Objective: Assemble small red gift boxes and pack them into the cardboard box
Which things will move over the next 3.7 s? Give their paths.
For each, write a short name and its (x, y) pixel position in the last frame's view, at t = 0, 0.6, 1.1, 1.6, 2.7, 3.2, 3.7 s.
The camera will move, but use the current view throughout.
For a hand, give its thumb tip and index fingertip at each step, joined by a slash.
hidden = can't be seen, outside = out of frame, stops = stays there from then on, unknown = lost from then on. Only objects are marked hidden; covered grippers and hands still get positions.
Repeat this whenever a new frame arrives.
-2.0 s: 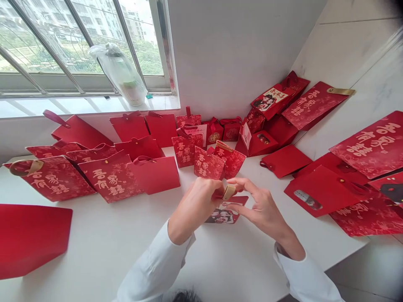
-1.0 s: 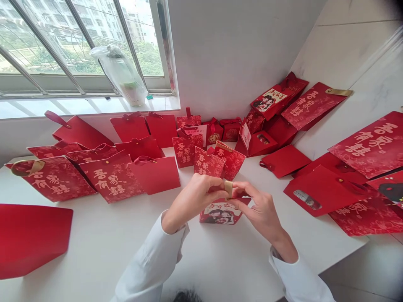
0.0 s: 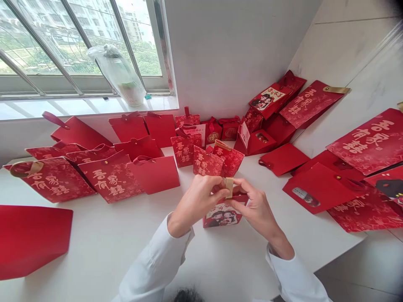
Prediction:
red gift box with cartoon couple and gold strap: (224, 211) (223, 215) (198, 190) (182, 182) (192, 194) stops
small red gift box with ribbon bow and gold emblem: (213, 131) (213, 131) (205, 128) (207, 124) (240, 238) (238, 237) (234, 240)
left hand: (226, 191)/(220, 201) (224, 203)/(228, 201) (185, 182)/(182, 186) (179, 175)/(183, 168) (222, 227)/(219, 231) (235, 221)/(211, 220) (239, 227)/(216, 223)
right hand: (228, 199)/(225, 185) (230, 204)/(226, 181) (211, 127)/(205, 117) (209, 127)/(203, 112) (257, 209)/(246, 195) (244, 212)/(245, 213) (241, 213)/(245, 216)

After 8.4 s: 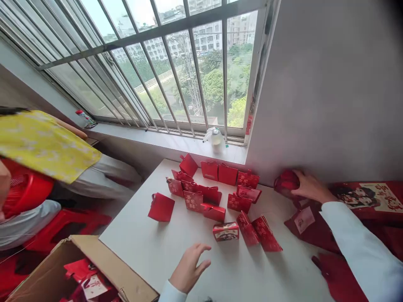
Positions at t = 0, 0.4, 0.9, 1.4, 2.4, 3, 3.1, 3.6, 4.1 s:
small red gift box with ribbon bow: (288, 184) (283, 274) (250, 282) (247, 276) stops
left hand: (209, 260)/(212, 251) (212, 288)/(216, 272) (239, 269)/(235, 256) (239, 261)/(238, 262) (243, 267)/(244, 258) (248, 262)/(250, 262) (248, 260)/(249, 261) (248, 257)/(248, 261) (251, 259)/(250, 262)
right hand: (290, 185)/(292, 170) (294, 292)/(287, 242) (262, 301)/(271, 278) (245, 278)/(241, 278) (254, 300)/(244, 290) (258, 298)/(251, 294) (254, 300)/(249, 299) outside/(246, 301) outside

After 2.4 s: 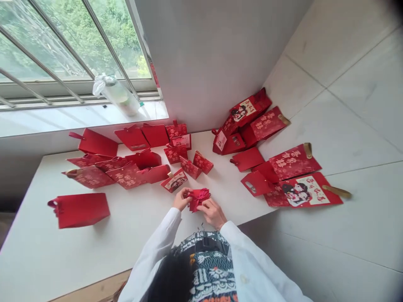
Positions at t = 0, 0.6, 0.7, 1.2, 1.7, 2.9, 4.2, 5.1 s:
left hand: (193, 197)/(192, 192) (196, 192)/(197, 191) (196, 190)/(197, 191) (195, 189)/(197, 191) (198, 188)/(198, 191) (200, 192)/(199, 193) (197, 199)/(192, 194) (195, 200)/(189, 197)
right hand: (205, 207)/(198, 207) (208, 204)/(203, 206) (206, 208)/(203, 210) (206, 214)/(202, 213) (204, 214)/(201, 215) (200, 220)/(194, 219) (210, 197)/(210, 199) (211, 201)/(211, 201)

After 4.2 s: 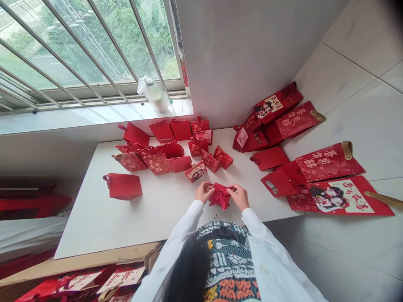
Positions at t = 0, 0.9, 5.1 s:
small red gift box with ribbon bow: (220, 195) (220, 196) outside
left hand: (216, 189)/(211, 185) (213, 190)/(208, 186) outside

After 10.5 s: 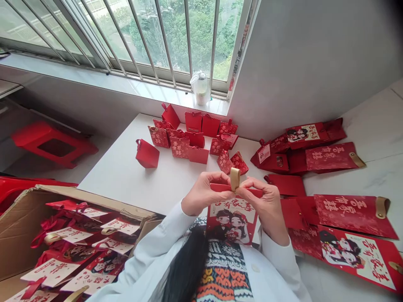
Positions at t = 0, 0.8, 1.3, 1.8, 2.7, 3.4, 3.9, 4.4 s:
red gift box with cartoon couple and gold strap: (232, 216) (226, 214) (223, 217) (223, 218) (215, 199) (209, 197) (208, 196) (199, 209)
left hand: (239, 195)/(234, 189) (233, 182)/(225, 189) (234, 183)/(226, 189) (232, 186)/(229, 192) (221, 178)/(217, 184) (208, 196)/(207, 183) (209, 186)/(208, 185) (197, 198)/(199, 199)
right hand: (237, 188)/(238, 195) (237, 192)/(248, 187) (234, 195)/(234, 191) (234, 196)/(232, 192) (226, 185)/(230, 175) (212, 192)/(210, 189) (215, 188)/(211, 190) (201, 202)/(201, 201)

